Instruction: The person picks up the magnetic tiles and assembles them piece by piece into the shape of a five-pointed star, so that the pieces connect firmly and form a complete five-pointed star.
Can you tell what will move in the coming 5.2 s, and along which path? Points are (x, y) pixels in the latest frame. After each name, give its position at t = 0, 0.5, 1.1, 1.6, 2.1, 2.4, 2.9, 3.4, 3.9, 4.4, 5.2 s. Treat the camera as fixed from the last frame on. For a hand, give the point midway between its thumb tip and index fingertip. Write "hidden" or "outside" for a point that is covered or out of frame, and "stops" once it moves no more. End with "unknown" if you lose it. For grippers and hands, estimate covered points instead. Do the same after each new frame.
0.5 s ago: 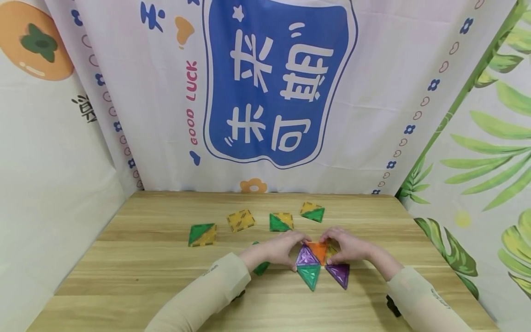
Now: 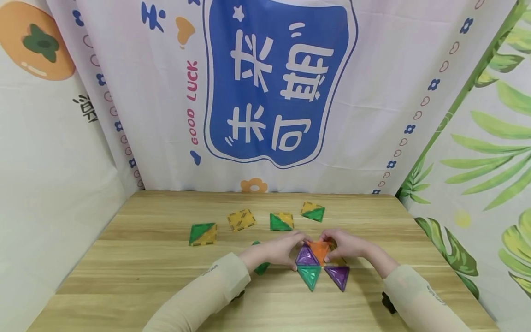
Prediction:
multicolored five-triangle magnetic tile assembly: (322, 264) (321, 265) (319, 264) (316, 262) (314, 259) (314, 257) (313, 256) (313, 258) (312, 258) (311, 257) (305, 256)
left hand: (298, 254) (297, 247) (297, 246) (296, 245) (295, 244) (294, 244) (293, 243) stops
right hand: (313, 252) (314, 249) (314, 244) (315, 244) (317, 240) (317, 240) (314, 239) (314, 242) (313, 247) stops

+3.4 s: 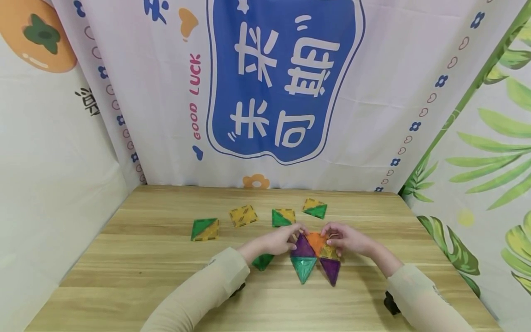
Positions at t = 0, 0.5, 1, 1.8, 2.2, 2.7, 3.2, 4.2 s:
right hand: (317, 239) (315, 245) (313, 245) (312, 245) (312, 241) (314, 238) (308, 242) (308, 250)

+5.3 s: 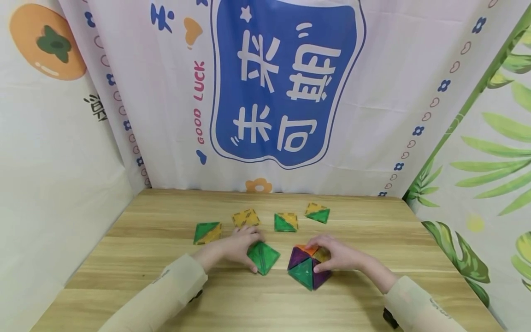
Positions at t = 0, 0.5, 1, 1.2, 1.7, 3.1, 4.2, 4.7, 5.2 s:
multicolored five-triangle magnetic tile assembly: (310, 265) (306, 265) (303, 266) (302, 266) (296, 268) (294, 271) stops
all-green magnetic tile pair: (263, 257) (260, 257) (255, 254) (253, 247) (260, 229) (293, 230) (293, 241) (291, 243) (287, 245)
left hand: (255, 254) (250, 252) (246, 241) (244, 233) (255, 214) (277, 222) (280, 234) (278, 237) (275, 235)
right hand: (302, 258) (298, 259) (295, 259) (294, 260) (288, 259) (297, 226) (296, 239) (294, 240) (304, 230)

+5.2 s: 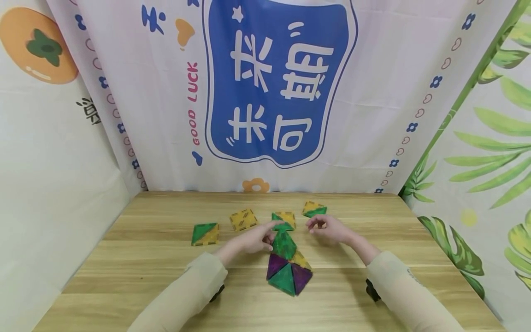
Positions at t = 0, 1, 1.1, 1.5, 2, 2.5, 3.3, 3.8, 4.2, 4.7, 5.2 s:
all-green magnetic tile pair: (284, 244) (270, 254) (268, 255) (264, 258) (262, 260) stops
green and yellow magnetic tile pair: (314, 209) (314, 210) (314, 211) (315, 212) (318, 215) (316, 221) (310, 217) (302, 221) (293, 228) (288, 233) (283, 230)
left hand: (272, 235) (256, 241) (254, 241) (247, 246) (245, 248) (244, 250) (245, 241) (256, 227) (268, 224) (271, 226) (265, 225)
right hand: (301, 228) (307, 212) (308, 211) (309, 212) (310, 216) (317, 212) (311, 203) (302, 206) (290, 212) (284, 214) (284, 220)

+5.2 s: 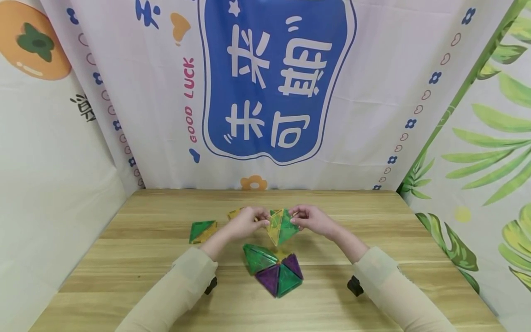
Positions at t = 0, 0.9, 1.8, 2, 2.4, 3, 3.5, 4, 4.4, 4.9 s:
all-green magnetic tile pair: (259, 258) (259, 258) (259, 258) (259, 258) (259, 258) (256, 262) (253, 267) (253, 269) (252, 270) (253, 275)
green and yellow magnetic tile pair: (281, 228) (281, 240) (278, 244) (277, 245) (277, 245) (277, 246) (273, 246) (272, 247) (270, 247) (264, 249)
green and yellow magnetic tile pair: (281, 217) (281, 217) (281, 217) (281, 217) (281, 217) (282, 218) (295, 218) (304, 221) (309, 222) (308, 222)
left hand: (263, 222) (264, 235) (262, 243) (261, 243) (264, 233) (266, 236) (259, 237) (261, 238) (259, 239) (252, 241)
right hand: (282, 218) (281, 233) (276, 235) (277, 233) (284, 222) (281, 219) (294, 221) (303, 227) (307, 224) (298, 221)

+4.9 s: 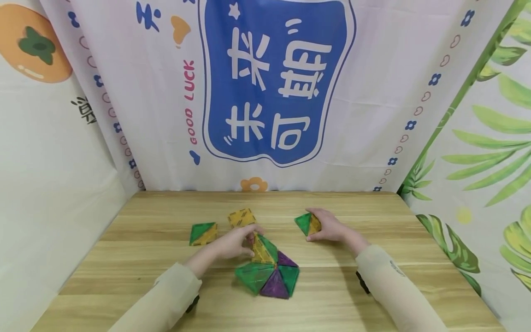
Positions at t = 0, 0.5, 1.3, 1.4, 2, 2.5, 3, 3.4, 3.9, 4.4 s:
all-green magnetic tile pair: (253, 278) (255, 279) (264, 280) (266, 280) stops
green and yellow magnetic tile pair: (264, 251) (260, 252) (258, 257) stops
green and yellow magnetic tile pair: (309, 224) (308, 224) (307, 227) (307, 226) (303, 222) (291, 224) (281, 228) stops
left hand: (253, 243) (248, 244) (243, 254) (244, 255) (251, 248) (261, 226) (265, 225) (263, 224) stops
right hand: (299, 223) (297, 222) (297, 226) (297, 225) (294, 225) (284, 228) (273, 233) (272, 231) (277, 212) (277, 218)

